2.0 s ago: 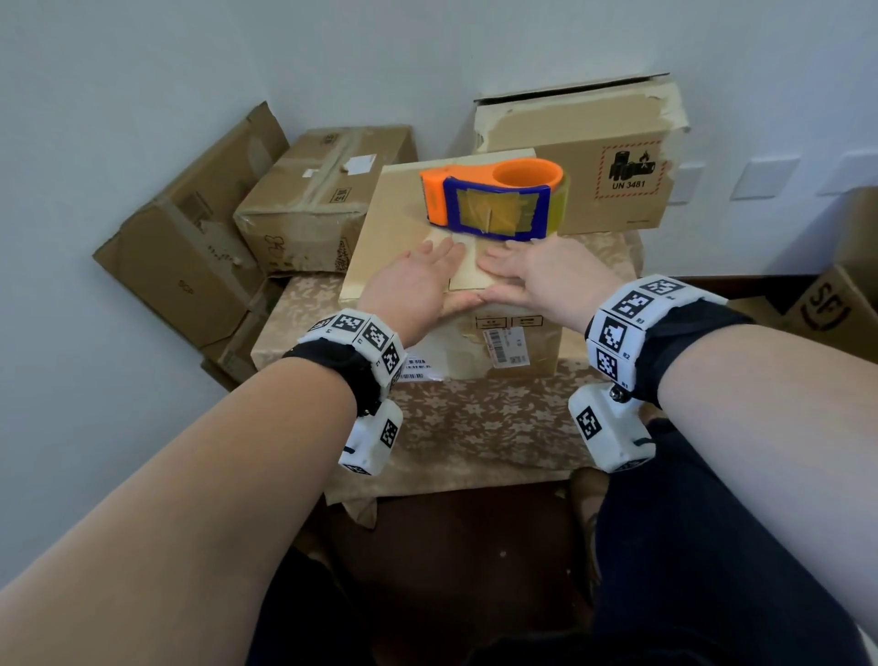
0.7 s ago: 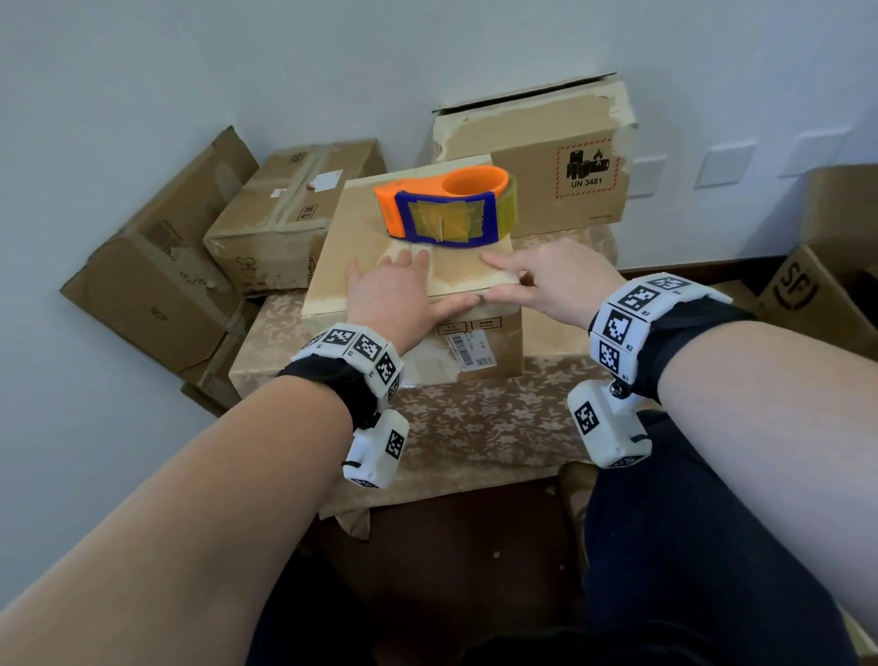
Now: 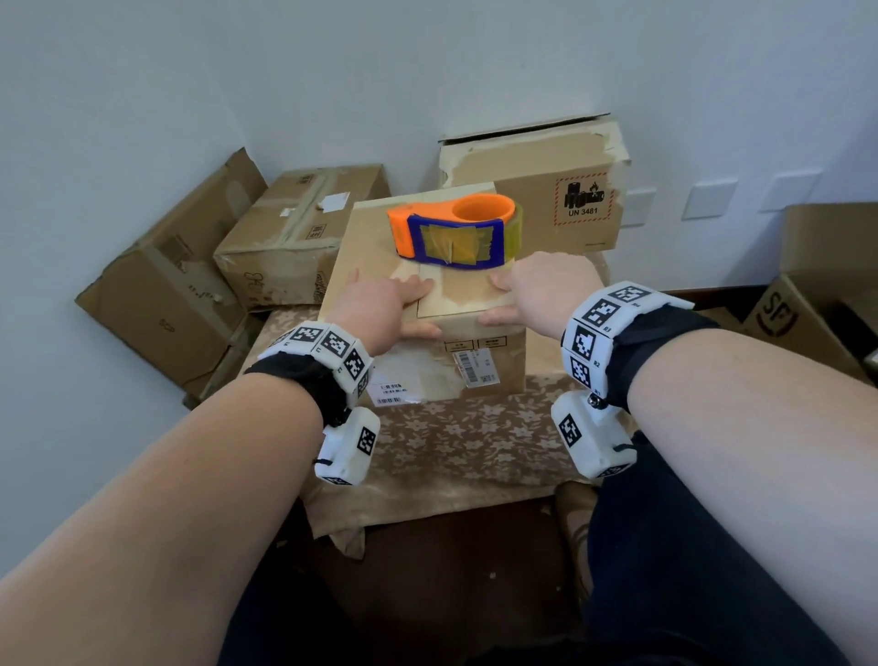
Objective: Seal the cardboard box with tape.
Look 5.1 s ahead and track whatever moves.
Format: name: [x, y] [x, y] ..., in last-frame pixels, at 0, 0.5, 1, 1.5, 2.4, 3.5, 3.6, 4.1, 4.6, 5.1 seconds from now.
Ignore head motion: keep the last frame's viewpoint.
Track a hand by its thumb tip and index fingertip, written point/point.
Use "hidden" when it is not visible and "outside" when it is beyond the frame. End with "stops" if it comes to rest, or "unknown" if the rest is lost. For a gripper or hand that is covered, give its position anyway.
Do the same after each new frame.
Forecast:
orange and blue tape dispenser: [456, 231] [456, 231] [456, 231] [456, 231] [456, 231] [537, 261] [536, 282] [536, 326] [553, 352] [553, 352]
left hand: [446, 329]/[432, 277] [404, 336]/[405, 282] [401, 345]/[379, 272] [401, 342]/[381, 276] [400, 329]/[387, 277] [367, 317]/[401, 269] [367, 316]/[400, 269] [373, 312]/[394, 269] [317, 337]/[341, 276] [341, 300]/[342, 299]
right hand: [477, 310]/[505, 289] [481, 310]/[517, 293] [401, 325]/[397, 284] [429, 324]/[413, 280] [501, 305]/[484, 274] [566, 281]/[570, 281] [563, 296]/[568, 299] [540, 308]/[553, 326] [503, 251]/[511, 284] [483, 283]/[495, 283]

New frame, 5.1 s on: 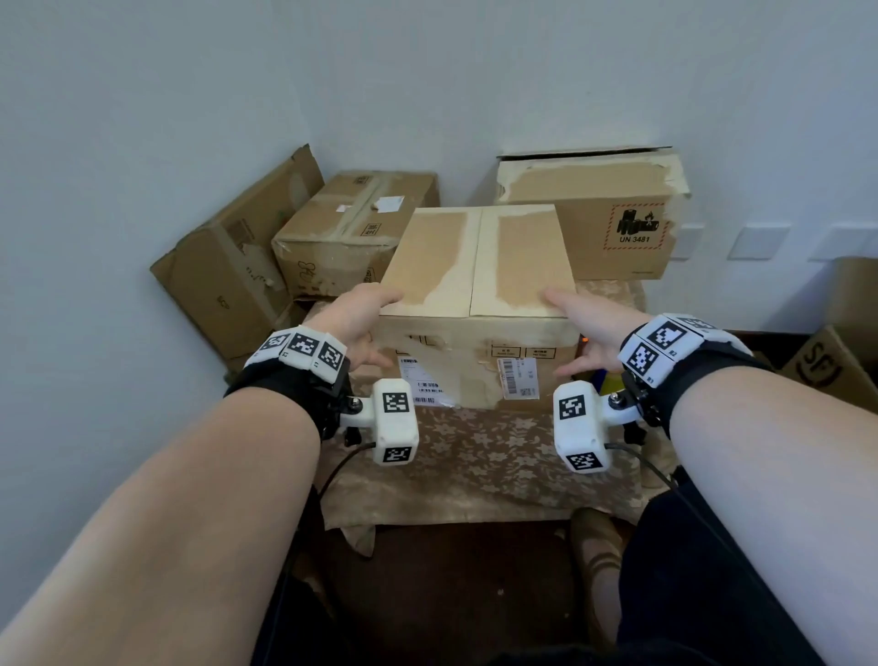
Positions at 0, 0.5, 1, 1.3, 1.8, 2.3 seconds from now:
cardboard box with shipping labels: [477, 305] [470, 303] [442, 254] [395, 214] [366, 214] [345, 177]
left hand: [400, 295]/[398, 295] [381, 261]/[383, 254] [324, 199]/[326, 195] [263, 169]/[279, 156] [280, 189]/[265, 176] [274, 155]/[258, 139]
right hand: [540, 295]/[548, 297] [553, 259]/[564, 260] [528, 177]/[537, 190] [492, 166]/[515, 147] [433, 193]/[462, 166] [375, 140]/[388, 130]

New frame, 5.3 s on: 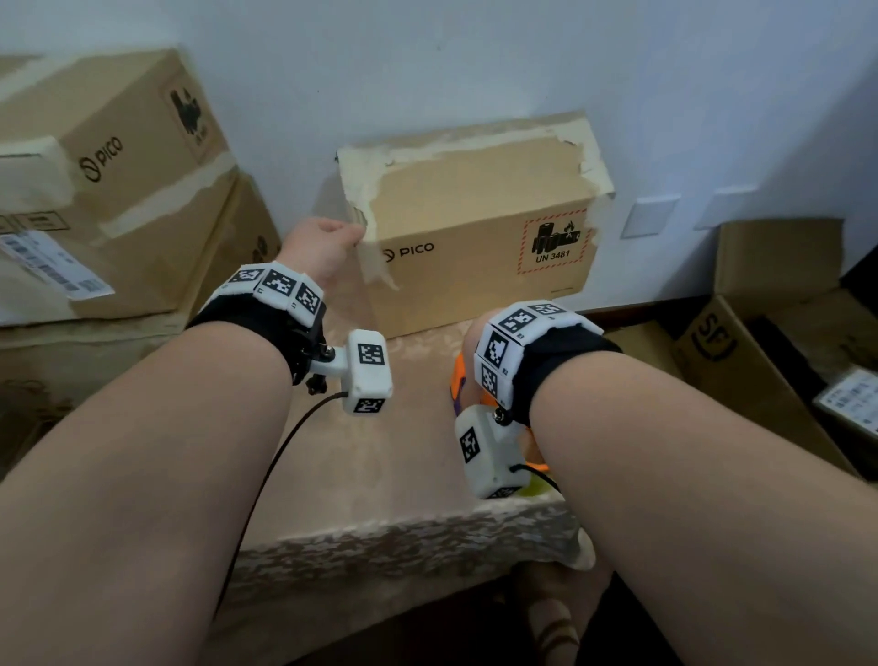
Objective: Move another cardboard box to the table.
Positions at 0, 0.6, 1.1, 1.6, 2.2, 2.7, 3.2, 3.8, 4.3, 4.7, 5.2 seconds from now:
orange and blue tape dispenser: hidden hidden [500, 414] [382, 431] [291, 447] [283, 391] [256, 345] [182, 353] [154, 347] [174, 352] [187, 343]
PICO cardboard box with UN 3481 mark: [475, 227] [456, 260] [430, 335] [348, 478] [266, 524] [296, 486] [293, 452] [293, 444] [292, 440] [280, 455] [280, 455]
left hand: [368, 224]/[369, 239] [350, 271]/[345, 291] [303, 364]/[293, 366] [125, 526]/[132, 536] [92, 656]/[43, 485] [247, 586]/[141, 405] [261, 550]/[170, 389] [188, 576]/[153, 395] [155, 592]/[148, 418] [72, 452]/[71, 414] [19, 357]/[55, 361]

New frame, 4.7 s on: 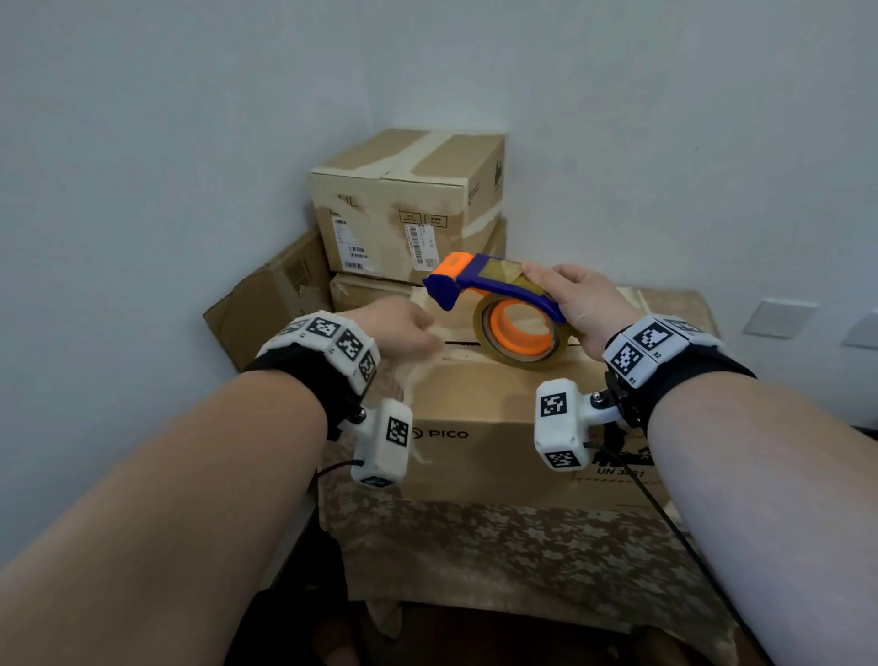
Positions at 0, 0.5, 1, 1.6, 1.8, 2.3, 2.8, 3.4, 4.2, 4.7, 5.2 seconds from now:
orange and blue tape dispenser: [502, 306] [509, 302] [486, 305] [471, 317] [462, 318] [446, 321] [419, 332] [402, 347] [406, 346] [437, 320] [463, 316]
left hand: [441, 343]/[428, 327] [439, 284]/[449, 292] [401, 308]/[407, 312] [368, 328]/[377, 336] [372, 334]/[378, 342] [371, 341]/[373, 345] [369, 355]/[369, 351] [379, 372]/[379, 359] [380, 328]/[422, 341] [446, 399]/[410, 357] [479, 426]/[414, 359]
right hand: [515, 261]/[522, 288] [524, 265]/[529, 290] [478, 257]/[493, 278] [455, 269]/[486, 291] [449, 272]/[485, 288] [444, 274]/[474, 289] [401, 304]/[420, 290] [412, 354]/[385, 345] [418, 352]/[390, 318] [488, 359]/[517, 235] [545, 436]/[560, 356]

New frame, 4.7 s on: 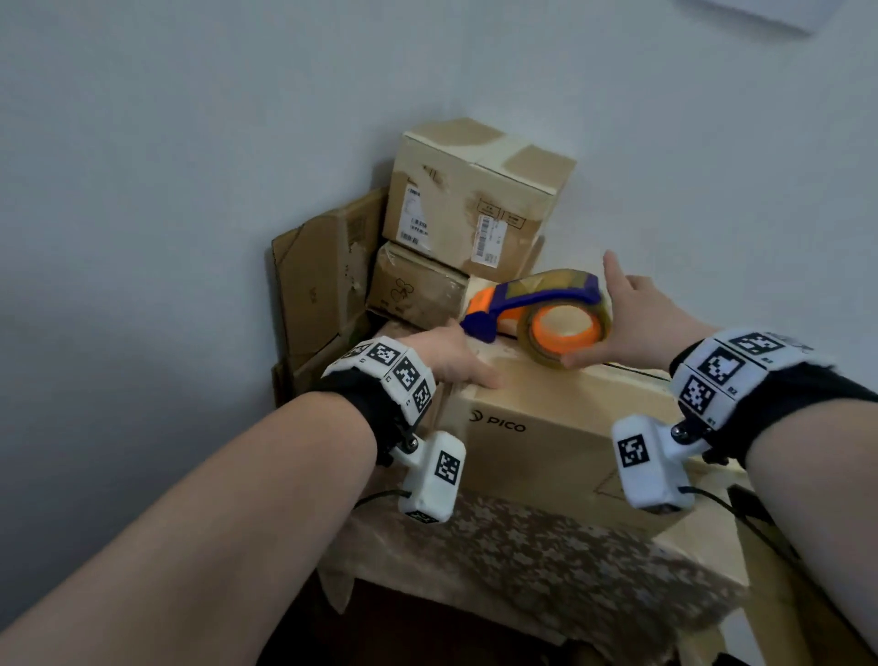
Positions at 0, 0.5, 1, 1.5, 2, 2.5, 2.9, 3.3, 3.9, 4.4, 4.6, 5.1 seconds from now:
orange and blue tape dispenser: [542, 316] [570, 319] [570, 319] [570, 319] [570, 319] [585, 347] [580, 441] [568, 484] [588, 523] [609, 499] [615, 494] [628, 476]
PICO cardboard box with UN 3481 mark: [562, 412] [566, 421] [548, 414] [539, 412] [567, 413] [584, 434] [627, 480] [627, 495] stops
left hand: [519, 392]/[467, 343] [541, 424]/[476, 346] [512, 393]/[475, 324] [496, 390]/[474, 329] [534, 414]/[539, 362] [500, 396]/[482, 366] [487, 460]/[465, 442] [458, 491]/[447, 468] [471, 433]/[459, 436] [453, 382]/[469, 375] [514, 335]/[509, 336] [552, 320]/[526, 344]
right hand: [559, 365]/[610, 259] [599, 448]/[614, 380] [577, 430]/[596, 371] [569, 421]/[587, 366] [593, 421]/[608, 383] [641, 450]/[685, 395] [675, 523]/[706, 453] [653, 466]/[677, 474] [558, 451]/[550, 481] [551, 472]/[544, 486] [555, 477]/[557, 491] [557, 426]/[583, 461]

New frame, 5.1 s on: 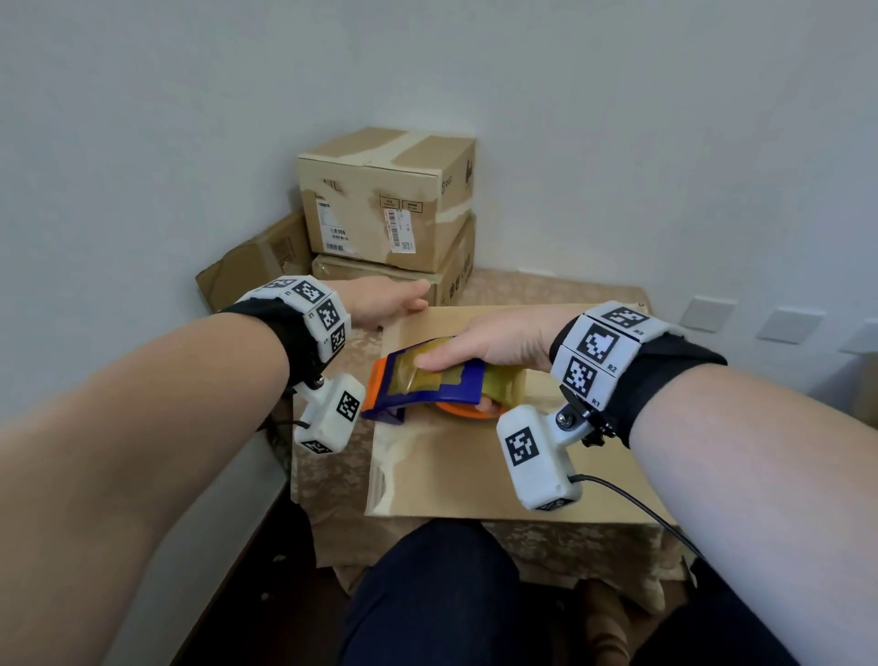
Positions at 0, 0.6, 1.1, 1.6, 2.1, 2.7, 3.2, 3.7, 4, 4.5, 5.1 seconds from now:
orange and blue tape dispenser: [442, 382] [425, 362] [461, 375] [519, 365] [518, 374] [552, 386] [588, 400] [572, 405] [563, 402] [627, 418] [630, 423]
PICO cardboard box with UN 3481 mark: [508, 412] [503, 410] [516, 412] [526, 411] [524, 422] [526, 434] [528, 434] [512, 434] [495, 433] [492, 424] [500, 428]
left hand: [429, 282]/[426, 310] [412, 282]/[414, 311] [440, 294]/[418, 316] [446, 298]/[431, 303] [489, 301]/[453, 306] [504, 307]/[484, 308] [522, 319]/[502, 312] [526, 315]/[506, 311] [521, 313]/[503, 309] [516, 314]/[497, 312] [571, 327]/[543, 314]
right hand: [418, 364]/[443, 387] [391, 342]/[421, 355] [435, 363]/[478, 365] [488, 355]/[531, 358] [480, 366]/[533, 358] [519, 376]/[570, 383] [541, 387]/[581, 398] [523, 392]/[565, 398] [514, 389]/[560, 394] [574, 400]/[625, 416] [578, 401]/[611, 409]

